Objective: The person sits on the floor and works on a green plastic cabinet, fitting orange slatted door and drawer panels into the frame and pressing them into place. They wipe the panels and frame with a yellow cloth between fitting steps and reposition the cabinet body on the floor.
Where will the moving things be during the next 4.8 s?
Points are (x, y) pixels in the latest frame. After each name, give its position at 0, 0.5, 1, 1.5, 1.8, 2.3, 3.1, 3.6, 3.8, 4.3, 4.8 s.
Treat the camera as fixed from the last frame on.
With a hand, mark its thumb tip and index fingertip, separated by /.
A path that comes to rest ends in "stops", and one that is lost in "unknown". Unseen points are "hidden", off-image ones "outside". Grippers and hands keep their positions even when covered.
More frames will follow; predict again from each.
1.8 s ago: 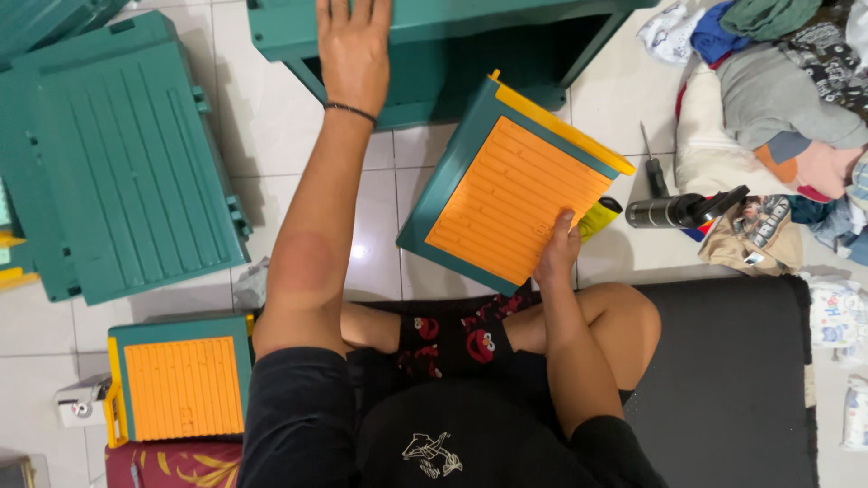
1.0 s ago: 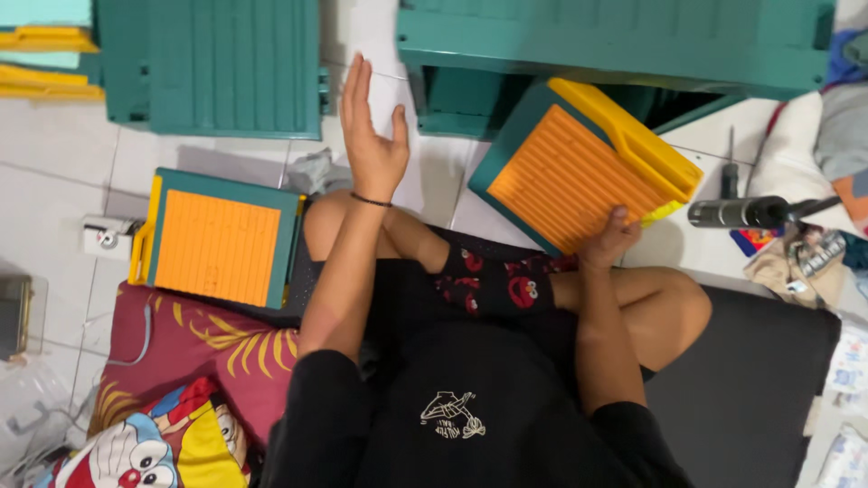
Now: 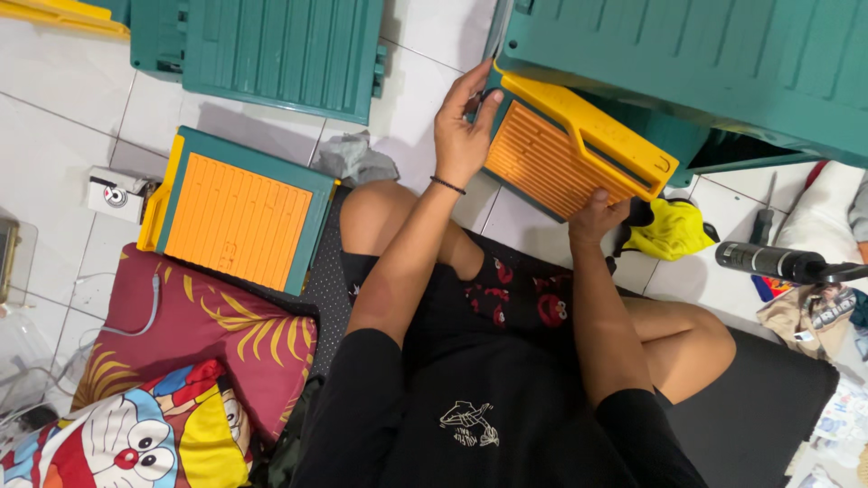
orange slatted door panel with green frame: (570, 149) (572, 134) (584, 135) (567, 148) (565, 147) (552, 154) (522, 197) (566, 144) (569, 137) stops
green plastic cabinet body: (692, 70) (692, 70) (692, 70) (692, 70) (692, 70) (692, 70) (692, 70) (692, 70) (692, 70) (692, 70) (734, 18)
left hand: (498, 93)/(489, 59) (474, 98)/(472, 62) (469, 133)/(468, 103) (471, 133)/(479, 111) (477, 137)/(481, 102) (463, 150)/(468, 114) (475, 114)/(472, 96) (482, 118)/(474, 80) (498, 100)/(477, 54) (513, 77)/(493, 30) (519, 77)/(495, 26)
right hand: (609, 177)/(615, 156) (613, 159)/(615, 140) (642, 164)/(645, 146) (613, 186)/(608, 167) (612, 189)/(605, 166) (584, 190)/(589, 172) (571, 212)/(576, 198) (581, 184)/(595, 164) (579, 179)/(594, 158) (652, 139)/(661, 136) (588, 79)/(553, 27)

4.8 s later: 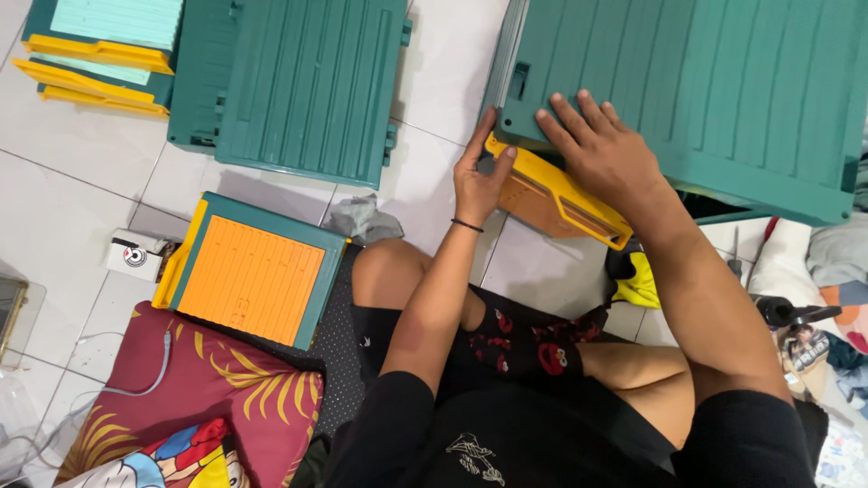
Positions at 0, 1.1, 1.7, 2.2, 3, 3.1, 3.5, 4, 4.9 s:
orange slatted door panel with green frame: (553, 197) (559, 190) (552, 191) (560, 186) (563, 179) (563, 177) (564, 169) stops
green plastic cabinet body: (685, 102) (681, 103) (670, 129) (666, 150) (642, 163) (640, 164) (638, 151) (635, 129) (677, 100)
left hand: (513, 149)/(491, 108) (529, 140)/(498, 94) (506, 166)/(532, 108) (501, 159)/(520, 109) (496, 147)/(515, 97) (492, 146)/(516, 98) (483, 124)/(507, 80) (576, 44)/(565, 17) (593, 63)/(576, 43)
right hand: (572, 150)/(541, 110) (579, 154)/(543, 109) (616, 206)/(650, 138) (584, 213)/(637, 150) (633, 185)/(642, 151) (638, 183)/(646, 150) (621, 194)/(658, 157) (694, 98)/(728, 62) (672, 88)/(669, 79)

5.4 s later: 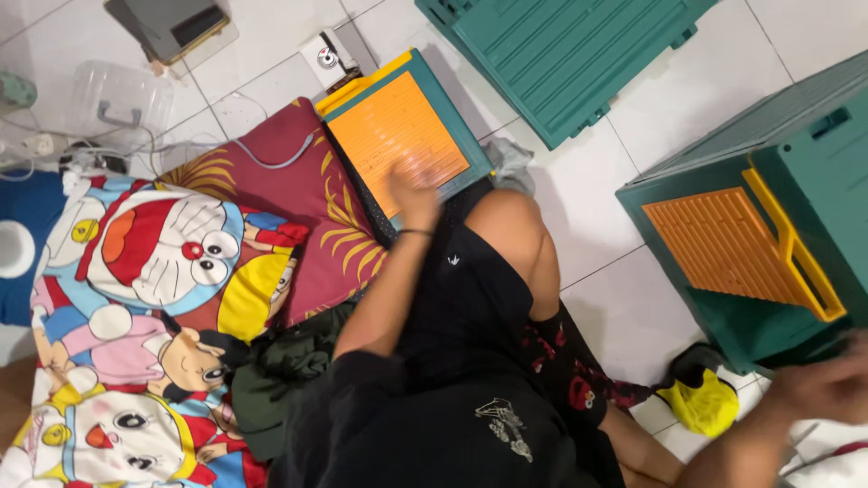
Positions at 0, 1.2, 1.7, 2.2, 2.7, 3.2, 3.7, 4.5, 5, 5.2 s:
orange slatted door panel with green frame: (400, 140) (452, 67) (517, 105) (561, 171) (588, 234) (599, 185) (668, 137) (660, 139) (642, 187) (634, 205)
green plastic cabinet body: (787, 217) (787, 217) (828, 287) (867, 275) outside stops
black spray bottle: outside outside outside outside outside outside (697, 398) (707, 396) (807, 412) (832, 402)
yellow and grey cloth: (700, 394) (711, 404) (774, 440) stops
left hand: (446, 162)/(408, 149) (420, 166)/(423, 140) (472, 192)/(477, 172) (517, 212)/(523, 198) (547, 243)/(559, 248) (530, 237)/(538, 226) (595, 196)/(604, 178) (583, 195)/(598, 177) (566, 208)/(579, 201) (568, 222)/(580, 215)

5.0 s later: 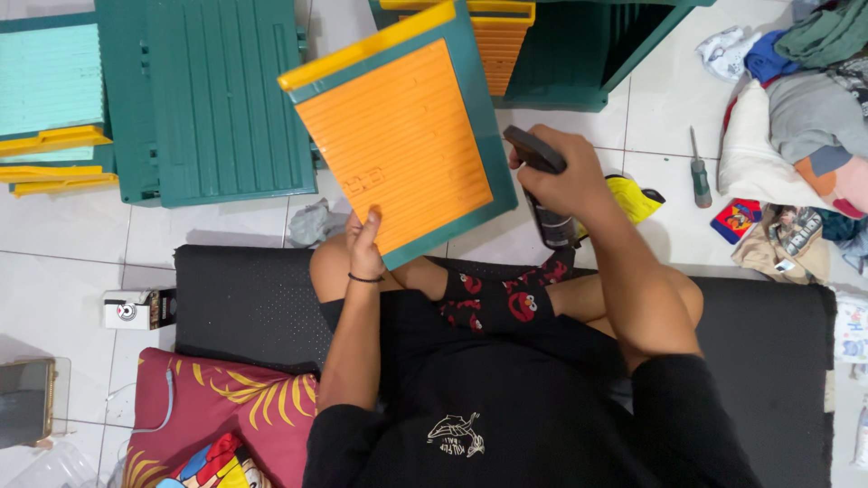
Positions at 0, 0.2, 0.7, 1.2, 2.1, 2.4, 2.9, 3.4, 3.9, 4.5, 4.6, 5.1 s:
orange slatted door panel with green frame: (400, 138) (412, 153) (430, 148) (400, 142) (378, 171) (398, 184) (399, 181) (398, 179) (408, 186) (404, 189) stops
black spray bottle: (545, 190) (540, 171) (500, 177) (569, 206) (588, 162) stops
yellow and grey cloth: (629, 201) (629, 201) (629, 201) (629, 201) (629, 201) (629, 201) (594, 208) (605, 230) (547, 220) (539, 237) (535, 235) (524, 231)
left hand: (372, 208)/(378, 192) (385, 213)/(391, 198) (408, 211)/(411, 198) (378, 211)/(383, 194) (365, 220)/(374, 208) (375, 218)/(393, 206) (378, 211)/(392, 201) (389, 213)/(396, 205) (404, 215)/(408, 212) (400, 216)/(402, 214) stops
right hand: (522, 168)/(516, 151) (516, 150)/(511, 131) (472, 159)/(468, 148) (552, 193)/(543, 183) (587, 139)/(607, 121) (566, 149)/(600, 119) (594, 214)/(606, 202) (655, 224)/(634, 204) (573, 222)/(546, 205) (557, 221)/(537, 214) (561, 219)/(535, 212) (548, 221)/(552, 212)

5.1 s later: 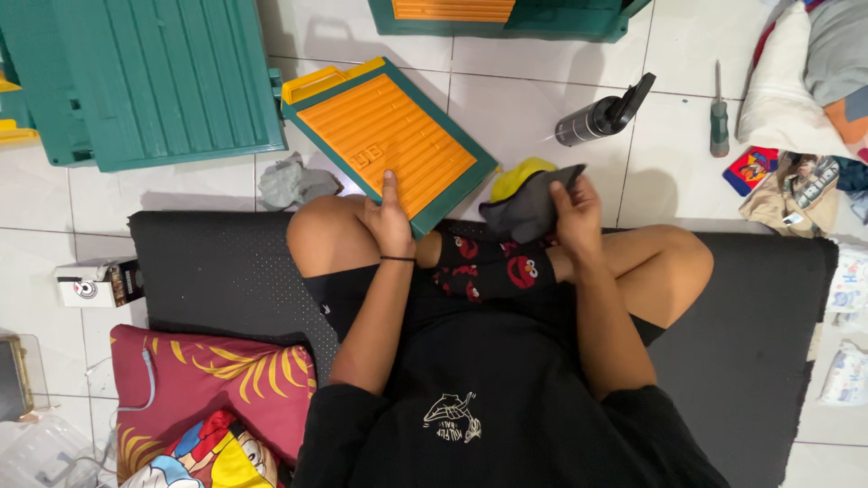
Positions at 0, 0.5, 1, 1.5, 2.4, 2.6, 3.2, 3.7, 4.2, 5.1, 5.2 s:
orange slatted door panel with green frame: (385, 141) (388, 135) (408, 125) (427, 114) (424, 105) stops
yellow and grey cloth: (529, 201) (543, 202) (533, 164) (578, 171) (513, 151) (517, 113) (514, 118) (507, 126) (501, 141) (500, 146) (507, 140)
left hand: (386, 172)/(387, 166) (392, 169)/(379, 165) (415, 166)/(380, 146) (434, 170)/(392, 151) (458, 134)/(447, 98) stops
right hand: (550, 179)/(555, 168) (577, 207)/(588, 195) (567, 159)/(575, 156) (645, 182)/(650, 179) (493, 202)/(472, 173) (517, 146)/(505, 104) (514, 143)/(498, 107) (514, 150)/(497, 122) (499, 169)/(480, 150) (475, 201)/(464, 183) (489, 175)/(482, 156)

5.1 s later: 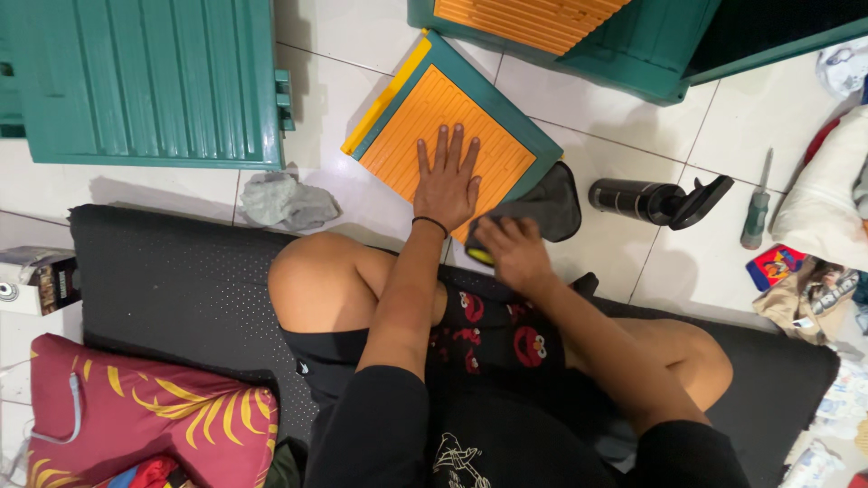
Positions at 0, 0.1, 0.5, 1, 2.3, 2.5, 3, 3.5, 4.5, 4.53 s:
yellow and grey cloth: (532, 213) (541, 208) (526, 218) (548, 191) (544, 205) (554, 183) (544, 207) (546, 205) (531, 218) (531, 218)
right hand: (484, 250)/(475, 228) (504, 223)/(500, 200) (479, 263)/(465, 243) (512, 207)/(503, 186) (513, 245)/(497, 217) (547, 189)/(539, 154) (508, 222)/(515, 202) (513, 191)/(514, 191) (475, 241)/(479, 240) (475, 240)/(481, 239)

